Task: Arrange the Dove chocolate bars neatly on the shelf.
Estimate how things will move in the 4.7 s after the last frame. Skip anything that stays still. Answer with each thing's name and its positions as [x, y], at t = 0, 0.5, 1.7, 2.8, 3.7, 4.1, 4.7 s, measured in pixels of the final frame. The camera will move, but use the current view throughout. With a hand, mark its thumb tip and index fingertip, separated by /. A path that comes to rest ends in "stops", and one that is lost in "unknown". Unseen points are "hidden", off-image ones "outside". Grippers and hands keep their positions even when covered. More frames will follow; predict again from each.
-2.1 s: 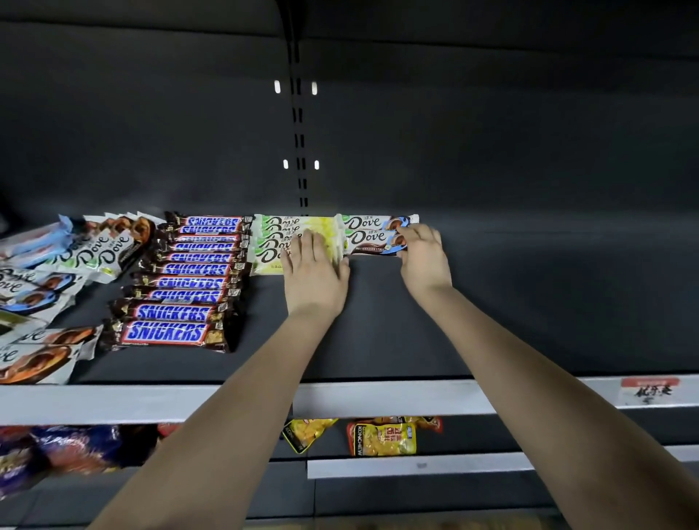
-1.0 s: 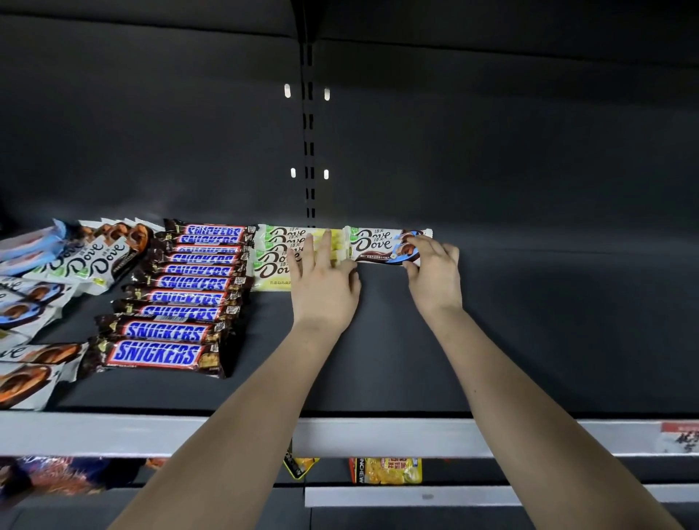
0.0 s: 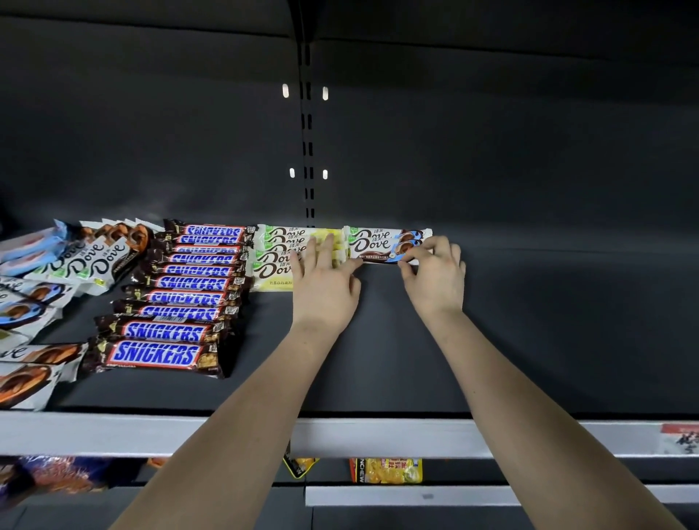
white and blue Dove chocolate bar: outside outside outside outside [142, 259] [312, 276] [394, 302]
left hand: [351, 272]/[358, 253] [317, 255]/[311, 225] outside outside [158, 258]/[148, 219] [302, 280]/[293, 241] [377, 308]/[356, 263]
right hand: [408, 261]/[407, 258] [330, 239]/[332, 215] outside [3, 316]/outside [220, 271]/[225, 222] [346, 291]/[356, 244] [418, 308]/[416, 281]

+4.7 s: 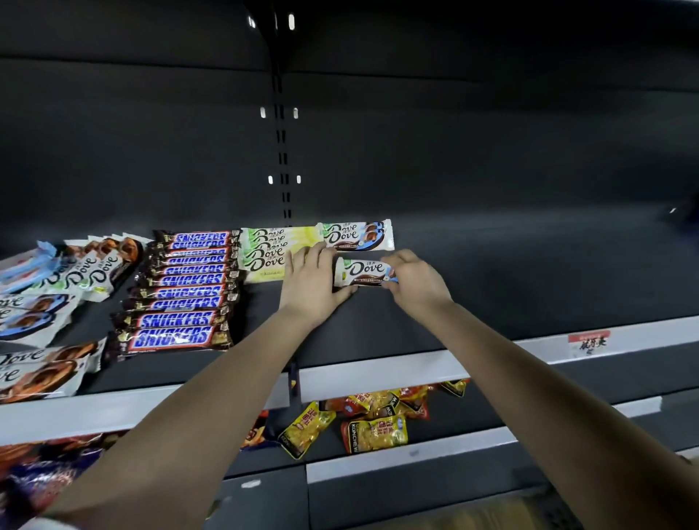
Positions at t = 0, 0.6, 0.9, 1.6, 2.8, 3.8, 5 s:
white and blue Dove chocolate bar: [369, 271] [358, 248] stops
white and blue Dove chocolate bar: [24, 321] [24, 321] [24, 321] [24, 321] outside [19, 266] [371, 270]
left hand: [355, 284]/[333, 250] [344, 268]/[314, 231] [343, 268]/[309, 230] [342, 266]/[311, 231] outside outside [352, 279]/[348, 249]
right hand: [387, 281]/[383, 260] [375, 256]/[367, 233] [370, 254]/[363, 234] [357, 258]/[355, 248] outside [39, 284]/outside [383, 282]/[380, 254]

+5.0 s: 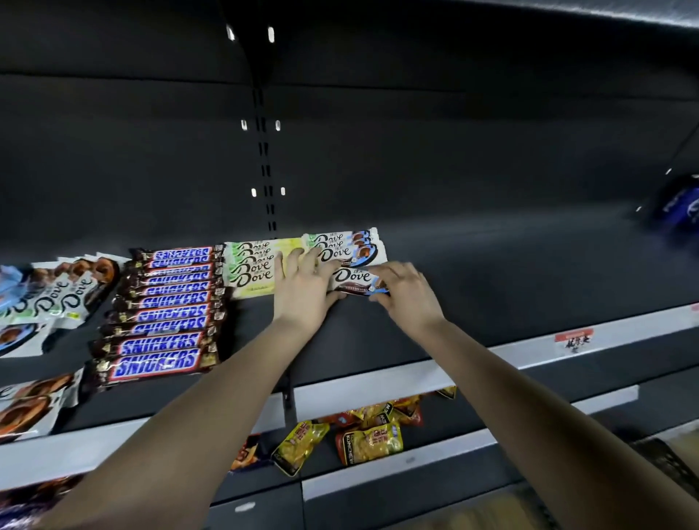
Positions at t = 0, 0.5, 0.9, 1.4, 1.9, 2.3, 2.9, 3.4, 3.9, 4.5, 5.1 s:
white and blue Dove chocolate bar: [360, 280] [350, 267] stops
white and blue Dove chocolate bar: [15, 337] [15, 337] [15, 337] [15, 337] [15, 337] [15, 337] [15, 337] [15, 337] [15, 337] outside outside
left hand: [342, 290]/[336, 260] [330, 277]/[297, 244] [327, 276]/[297, 247] [327, 276]/[295, 245] [325, 276]/[295, 245] [325, 275]/[296, 246] [326, 277]/[308, 244] [326, 273]/[296, 240] [229, 257]/[198, 218] outside outside
right hand: [373, 292]/[369, 264] [367, 275]/[359, 253] [359, 273]/[349, 257] [355, 271]/[347, 260] [357, 269]/[359, 246] [357, 268]/[360, 249] [357, 271]/[357, 247] [353, 269]/[358, 248] [262, 261]/[260, 239] [6, 309]/outside outside

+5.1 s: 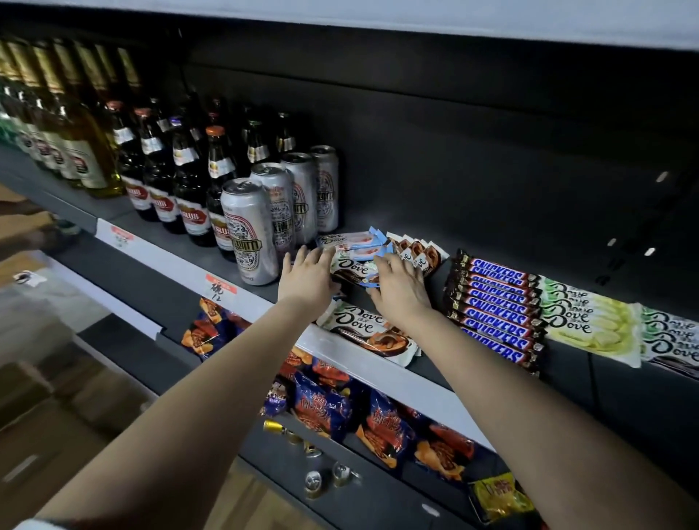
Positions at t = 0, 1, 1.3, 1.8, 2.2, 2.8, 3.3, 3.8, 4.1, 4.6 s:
white and blue Dove chocolate bar: [356, 270] [363, 276] [394, 257] [527, 283] [686, 357] outside outside [684, 369] stops
left hand: [337, 278]/[330, 240] [354, 286]/[350, 246] [384, 270]/[378, 235] [525, 297]/[525, 258] [674, 377]/[679, 324] outside [692, 398]/[692, 364] [666, 368]/[630, 321] [657, 367]/[636, 313] [651, 365]/[637, 316]
right hand: [369, 284]/[377, 253] [376, 297]/[380, 259] [410, 273]/[408, 233] [555, 306]/[566, 262] outside outside outside outside outside outside

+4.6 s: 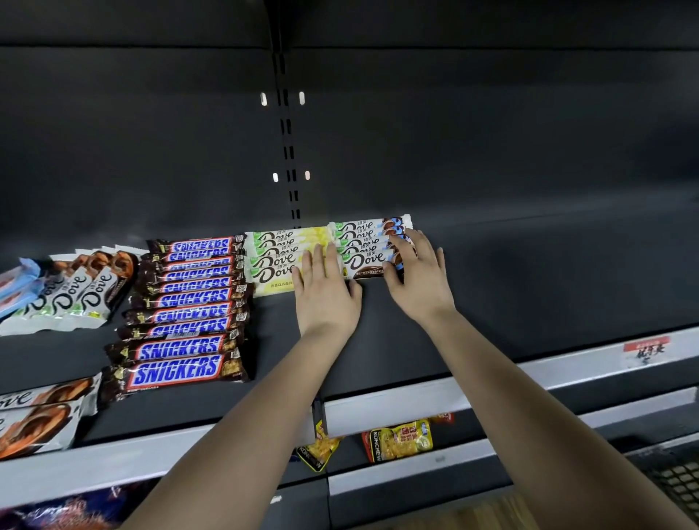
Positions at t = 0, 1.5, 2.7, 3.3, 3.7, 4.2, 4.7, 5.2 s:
pink and light blue Dove bar: [17, 276] [17, 276] [24, 291] [36, 269] [148, 243] [325, 245] [441, 277] [460, 267]
left hand: [348, 275]/[325, 237] outside outside outside [68, 264]/[66, 223] [280, 239]/[285, 226] [431, 283]/[431, 262] [436, 272]/[404, 237]
right hand: [389, 261]/[394, 233] outside outside outside [107, 264]/[107, 213] [335, 270]/[335, 234] [471, 293]/[470, 257] [504, 274]/[491, 240]

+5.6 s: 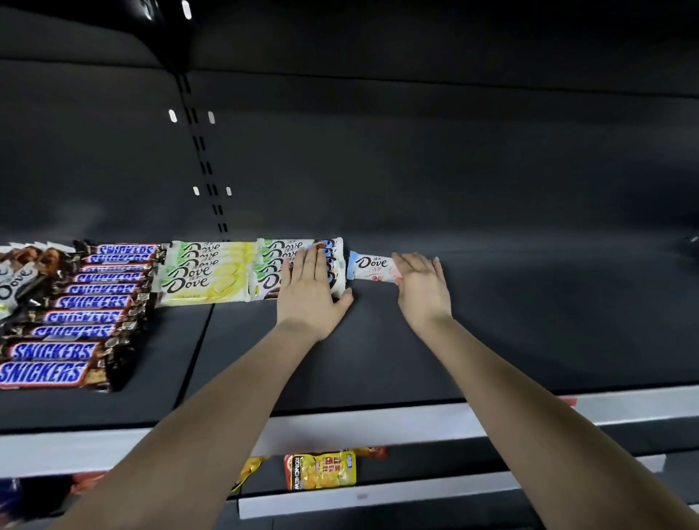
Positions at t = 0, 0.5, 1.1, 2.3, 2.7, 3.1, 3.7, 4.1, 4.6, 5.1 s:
pink and light blue Dove bar: [381, 268] [371, 252] [378, 251] [381, 260] [382, 259] [378, 263] [373, 249] stops
left hand: [350, 282]/[318, 241] [353, 281]/[320, 240] [352, 280]/[320, 240] [387, 297]/[375, 263] [368, 282]/[341, 241] [363, 285]/[327, 245] [364, 282]/[325, 245] [362, 283]/[325, 246] [358, 286]/[328, 247] [299, 305]/[285, 280]
right hand: [406, 277]/[398, 246] [392, 261]/[381, 238] [375, 266]/[374, 259] [404, 275]/[401, 253] [404, 269]/[398, 247] [393, 269]/[394, 253] [390, 256]/[391, 234] [384, 260]/[384, 254] [372, 290]/[372, 275] [304, 302]/[298, 282]

